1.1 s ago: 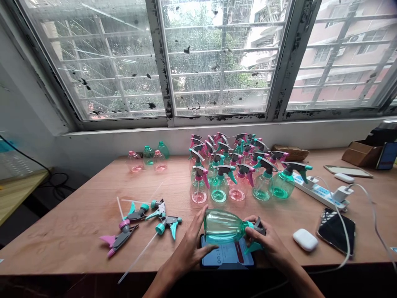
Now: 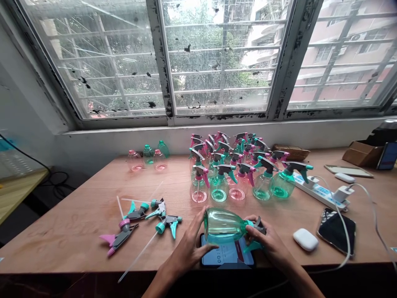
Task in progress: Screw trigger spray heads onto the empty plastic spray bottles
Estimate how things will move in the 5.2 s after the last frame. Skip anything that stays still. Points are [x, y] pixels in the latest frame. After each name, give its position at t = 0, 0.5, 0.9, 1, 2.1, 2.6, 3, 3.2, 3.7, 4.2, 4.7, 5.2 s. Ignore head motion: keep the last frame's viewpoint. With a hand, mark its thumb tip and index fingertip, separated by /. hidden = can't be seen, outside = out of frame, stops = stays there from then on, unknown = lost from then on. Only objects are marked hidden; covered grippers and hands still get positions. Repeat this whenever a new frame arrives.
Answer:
left hand: [216, 245]/[206, 206] [212, 238]/[206, 207] [217, 247]/[206, 208] [216, 246]/[207, 208] [214, 243]/[206, 207] [214, 245]/[205, 207] [212, 245]/[206, 208] [211, 247]/[206, 208] [210, 246]/[207, 208] [213, 241]/[203, 205] stops
right hand: [247, 225]/[245, 224] [247, 226]/[245, 225] [248, 226]/[245, 224] [248, 226]/[245, 223] [248, 229]/[246, 225] [245, 233]/[244, 227] [246, 232]/[245, 227] [245, 232]/[245, 227] [245, 233]/[245, 228] [245, 233]/[245, 227] [246, 231]/[245, 226] [246, 229]/[246, 224]

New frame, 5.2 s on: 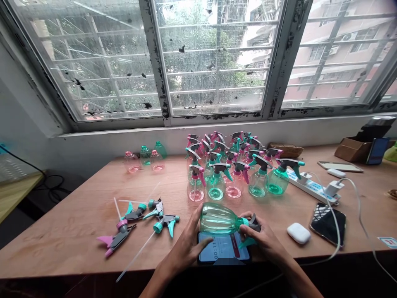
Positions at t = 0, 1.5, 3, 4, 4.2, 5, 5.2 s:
green plastic bottle: [218, 219] [218, 222] [220, 221] [223, 221] [223, 221] [209, 242] [210, 242]
teal and grey trigger spray head: [251, 227] [251, 229] [253, 227] [255, 228] [256, 228] [253, 241] [252, 246]
left hand: [211, 237]/[201, 204] [210, 238]/[201, 205] [211, 237]/[204, 207] [204, 232]/[207, 222] [212, 243]/[208, 219] [199, 250]/[197, 217] [204, 271]/[195, 226]
right hand: [241, 226]/[241, 221] [239, 231]/[240, 223] [242, 225]/[241, 222] [247, 218]/[245, 234] [246, 221]/[246, 233] unknown

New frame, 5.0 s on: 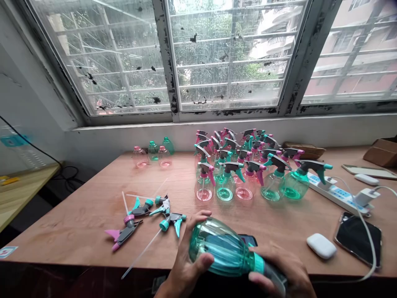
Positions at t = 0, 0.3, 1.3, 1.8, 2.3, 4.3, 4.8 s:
green plastic bottle: [219, 248] [219, 247] [201, 203] stops
teal and grey trigger spray head: [267, 249] [266, 255] [205, 182] stops
pink plastic bottle: [165, 157] [165, 157] [165, 157] [165, 157] [165, 157] [174, 243] [185, 257]
pink and grey trigger spray head: [124, 233] [124, 233] [124, 233] [124, 233] [124, 233] hidden [341, 264]
left hand: [209, 258]/[206, 219] [214, 282]/[204, 230] [203, 211]/[195, 197] [164, 159]/[153, 153] [167, 152]/[162, 149] [173, 291]/[169, 206] outside/[181, 209]

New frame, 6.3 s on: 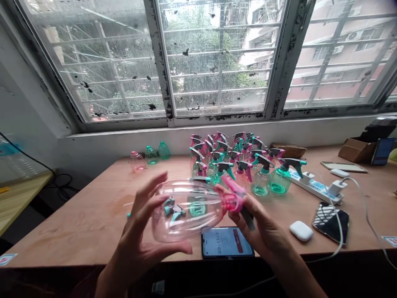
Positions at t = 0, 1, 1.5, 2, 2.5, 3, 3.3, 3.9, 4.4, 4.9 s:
pink plastic bottle: [189, 210] [205, 211] [206, 206] [205, 201] [203, 201] [199, 194] [203, 192] [205, 199] [204, 206] [202, 209]
pink and grey trigger spray head: [238, 201] [279, 252] [288, 237] [274, 219] [264, 221] [253, 214] [260, 204] [266, 203] [270, 210] [274, 215]
left hand: [192, 253]/[173, 198] [203, 238]/[188, 184] [205, 234]/[173, 175] [206, 230]/[176, 174] [206, 224]/[182, 173] [199, 208]/[180, 171] [200, 209]/[184, 172] [204, 229]/[176, 172] [206, 241]/[180, 175] [205, 247]/[181, 176]
right hand: [240, 196]/[230, 180] [236, 236]/[239, 209] [240, 228]/[245, 210] [235, 222]/[241, 208] [230, 222]/[236, 206] [223, 213]/[231, 203] [230, 206]/[239, 202] [235, 212]/[240, 203] [237, 217]/[242, 206] [236, 220]/[242, 206]

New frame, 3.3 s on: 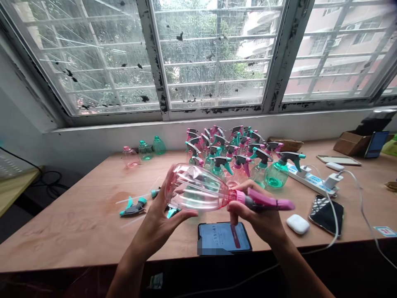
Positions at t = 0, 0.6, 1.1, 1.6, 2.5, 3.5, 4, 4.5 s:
pink plastic bottle: [198, 189] [201, 197] [199, 204] [197, 208] [205, 209] stops
pink and grey trigger spray head: [259, 201] [266, 200] [271, 208] [276, 213] [304, 240] [297, 224] [294, 224] [294, 227]
left hand: [195, 207]/[177, 167] [199, 229]/[167, 167] [201, 243]/[172, 171] [200, 251]/[173, 172] [207, 249]/[180, 178] [201, 242]/[174, 175] [204, 241]/[173, 175] [205, 231]/[174, 173]
right hand: [227, 204]/[237, 198] [233, 210]/[238, 200] [235, 216]/[240, 204] [234, 219]/[241, 203] [241, 231]/[251, 213] stops

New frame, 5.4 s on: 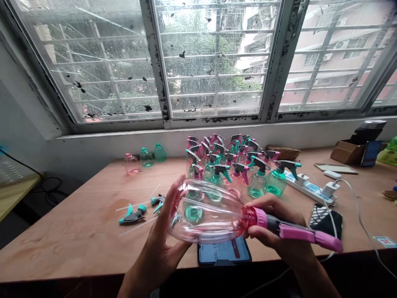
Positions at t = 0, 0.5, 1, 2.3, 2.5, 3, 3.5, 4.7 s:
pink plastic bottle: [207, 211] [204, 213] [201, 210] [201, 208] [201, 210] [205, 208] [199, 216] [203, 219]
pink and grey trigger spray head: [292, 230] [287, 227] [278, 228] [270, 219] [272, 216] [280, 220] [275, 222] [277, 215]
left hand: [200, 234]/[175, 186] [203, 242]/[169, 182] [203, 242]/[174, 179] [189, 229]/[179, 184] [192, 239]/[173, 185] [187, 239]/[167, 185] [188, 246]/[166, 184] [187, 238]/[171, 189]
right hand: [243, 230]/[249, 214] [240, 230]/[246, 213] [234, 230]/[241, 214] [232, 221]/[238, 210] [236, 221]/[240, 211] [239, 225]/[244, 212] [234, 228]/[239, 215] [240, 224]/[243, 215]

